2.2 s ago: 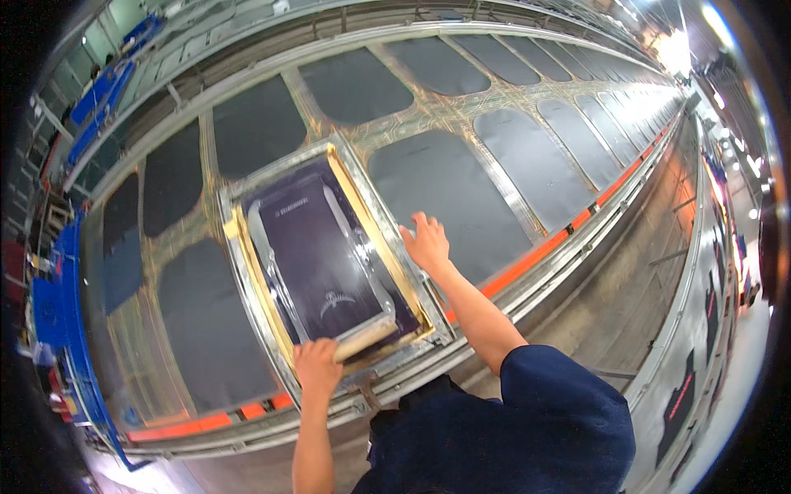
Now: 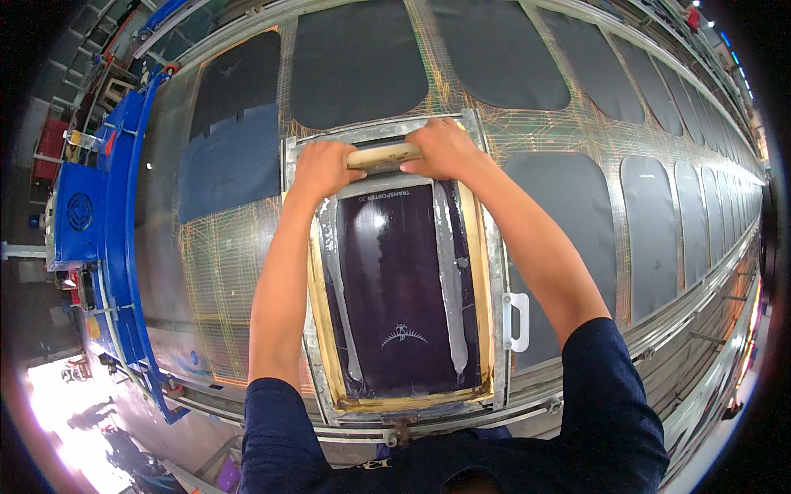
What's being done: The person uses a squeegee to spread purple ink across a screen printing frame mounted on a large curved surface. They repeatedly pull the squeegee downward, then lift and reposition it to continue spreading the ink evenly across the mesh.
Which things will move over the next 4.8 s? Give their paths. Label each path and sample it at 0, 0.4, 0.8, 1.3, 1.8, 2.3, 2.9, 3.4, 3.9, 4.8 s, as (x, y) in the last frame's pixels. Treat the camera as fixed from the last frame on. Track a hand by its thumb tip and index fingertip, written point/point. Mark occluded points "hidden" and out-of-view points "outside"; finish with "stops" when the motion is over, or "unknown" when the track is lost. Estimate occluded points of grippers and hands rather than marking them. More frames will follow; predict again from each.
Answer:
wooden-handled squeegee: (374, 157) (384, 229) (405, 362) (392, 356) (407, 398) (385, 207) (396, 298) (400, 353) (487, 320) (391, 442)
metal screen printing frame with purple mesh: (395, 266) (395, 266) (395, 266) (392, 242) (388, 252) (394, 260) (392, 255) (441, 229) (555, 250) (474, 314)
left hand: (361, 176)/(353, 163) (371, 247)/(364, 234) (386, 367)/(386, 356) (373, 367)/(377, 356) (383, 410)/(394, 398) (351, 228)/(361, 208) (364, 310)/(375, 296) (403, 379)/(377, 366) (477, 345)/(462, 321) (402, 466)/(366, 426)
right hand: (406, 170)/(415, 148) (413, 239)/(426, 225) (425, 372)/(435, 353) (500, 256)/(504, 256) (509, 269)/(512, 267) (515, 278)/(517, 279) (514, 277)/(518, 278) (570, 254)/(572, 247) (647, 288)/(640, 291) (593, 330)/(595, 319)

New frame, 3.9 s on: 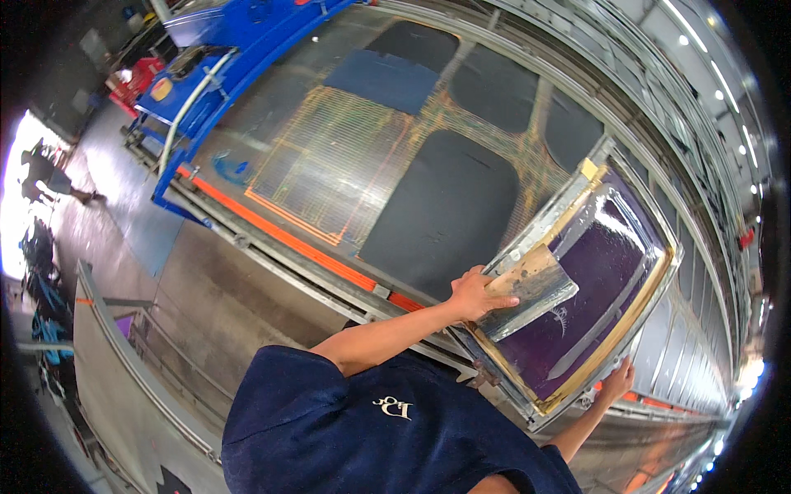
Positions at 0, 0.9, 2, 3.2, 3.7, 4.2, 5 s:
wooden-handled squeegee: (528, 293) (430, 334) (83, 357) (77, 343) (81, 334) (73, 293) (115, 153)
metal screen printing frame with purple mesh: (581, 287) (525, 279) (84, 282) (82, 286) (109, 321) (103, 289) (167, 153)
left hand: (517, 304)/(499, 292) (423, 370)/(391, 319) (81, 371)/(92, 369) (76, 357)/(83, 352) (78, 346)/(84, 338) (69, 307)/(76, 293) (103, 161)/(117, 152)
right hand: (628, 358)/(620, 362) (593, 351)/(596, 343) (85, 246)/(96, 245) (94, 270)/(104, 270) (132, 366)/(145, 361) (116, 342)/(128, 336) (162, 239)/(177, 239)

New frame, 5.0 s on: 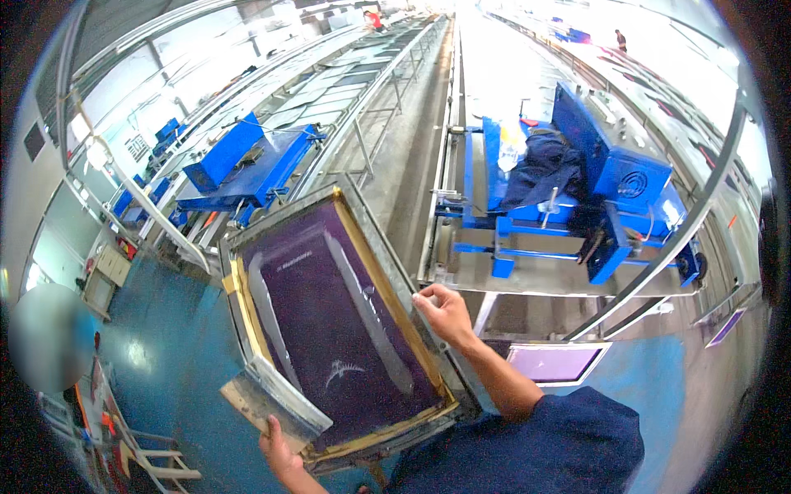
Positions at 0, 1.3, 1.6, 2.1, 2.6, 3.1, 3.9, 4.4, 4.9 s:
wooden-handled squeegee: (276, 405) (377, 105) (436, 92) (500, 108) (501, 112) (492, 123) stops
metal screen printing frame with purple mesh: (334, 327) (427, 111) (475, 109) (521, 127) (524, 127) (528, 137) stops
clear plastic bottle with yellow label: (508, 147) (508, 147) (508, 147) (508, 147) (508, 147) (508, 147) (532, 212) (535, 146) (519, 106)
left hand: (271, 417)/(273, 412) (372, 103)/(372, 108) (433, 89)/(435, 95) (498, 101)/(499, 110) (492, 109)/(498, 109) (486, 120)/(493, 117) (487, 119)/(496, 118) (483, 118)/(490, 121) (486, 119)/(489, 121)
right hand: (415, 311)/(419, 311) (465, 119)/(468, 121) (509, 123)/(513, 125) (534, 163)/(539, 167) (530, 161)/(536, 165) (529, 153)/(534, 161) (546, 245)/(527, 270) (540, 177)/(549, 185) (520, 123)/(535, 134)

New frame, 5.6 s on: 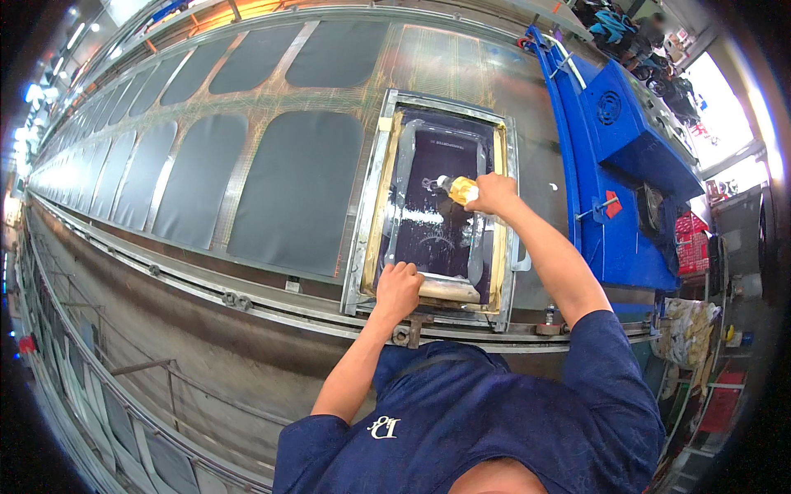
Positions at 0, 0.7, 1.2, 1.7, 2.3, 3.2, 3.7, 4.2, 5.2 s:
wooden-handled squeegee: (436, 289) (436, 289) (437, 289) (436, 289) (422, 284) (389, 174) (428, 183) (449, 170) (455, 222)
clear plastic bottle with yellow label: (470, 193) (477, 188) (479, 187) (474, 188) (520, 192) (667, 254) stops
left hand: (413, 287)/(417, 286) (414, 288)/(416, 287) (411, 286)/(418, 284) (409, 288)/(417, 282) (394, 287)/(406, 277) (389, 203)/(374, 202) (419, 200)/(410, 197) (431, 175)/(442, 163) (435, 228)/(451, 212)
right hand: (466, 211)/(483, 191) (477, 207)/(493, 185) (484, 208)/(494, 185) (477, 209)/(490, 185) (508, 205)/(521, 188) (655, 265)/(666, 271) (512, 329)/(518, 316) (501, 339)/(508, 329) (500, 339)/(506, 331)

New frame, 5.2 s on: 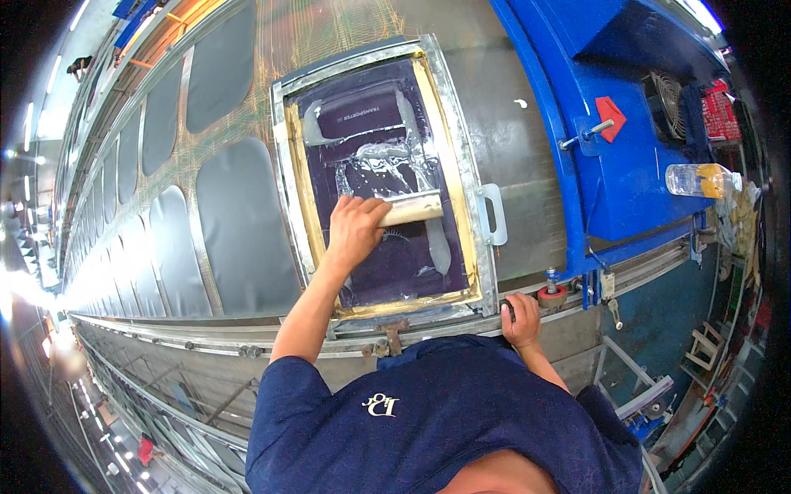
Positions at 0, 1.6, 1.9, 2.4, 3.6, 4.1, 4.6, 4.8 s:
wooden-handled squeegee: (398, 210) (370, 145) (369, 169) (425, 182) (370, 163) (361, 163) (380, 165) (384, 168)
left hand: (377, 225)/(386, 203) (352, 158)/(363, 143) (344, 175)/(361, 161) (418, 182)/(437, 178) (352, 176)/(361, 160) (345, 181)/(351, 162) (363, 181)/(368, 162) (369, 184)/(374, 166)

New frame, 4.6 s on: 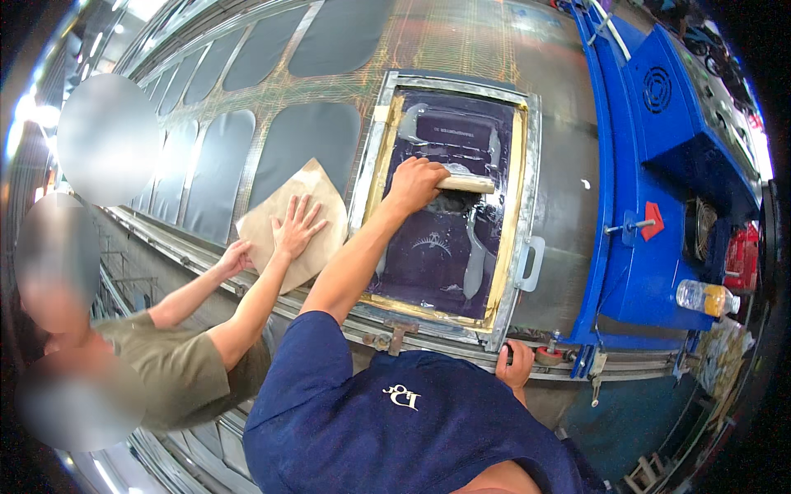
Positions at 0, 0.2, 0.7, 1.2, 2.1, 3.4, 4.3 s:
wooden-handled squeegee: (455, 183) (456, 187) (449, 187) (455, 167) (453, 183) (458, 167) (442, 172)
left hand: (435, 189)/(446, 175) (437, 195)/(448, 181) (429, 194)/(441, 179) (433, 171)/(443, 162) (435, 184)/(446, 176) (441, 172)/(445, 164) (336, 66)/(312, 54)
right hand: (503, 350)/(509, 342) (505, 349)/(511, 341) (504, 350)/(510, 342) (505, 350)/(511, 342) (506, 349)/(511, 342) (503, 267)/(511, 248) (467, 179)/(459, 163)

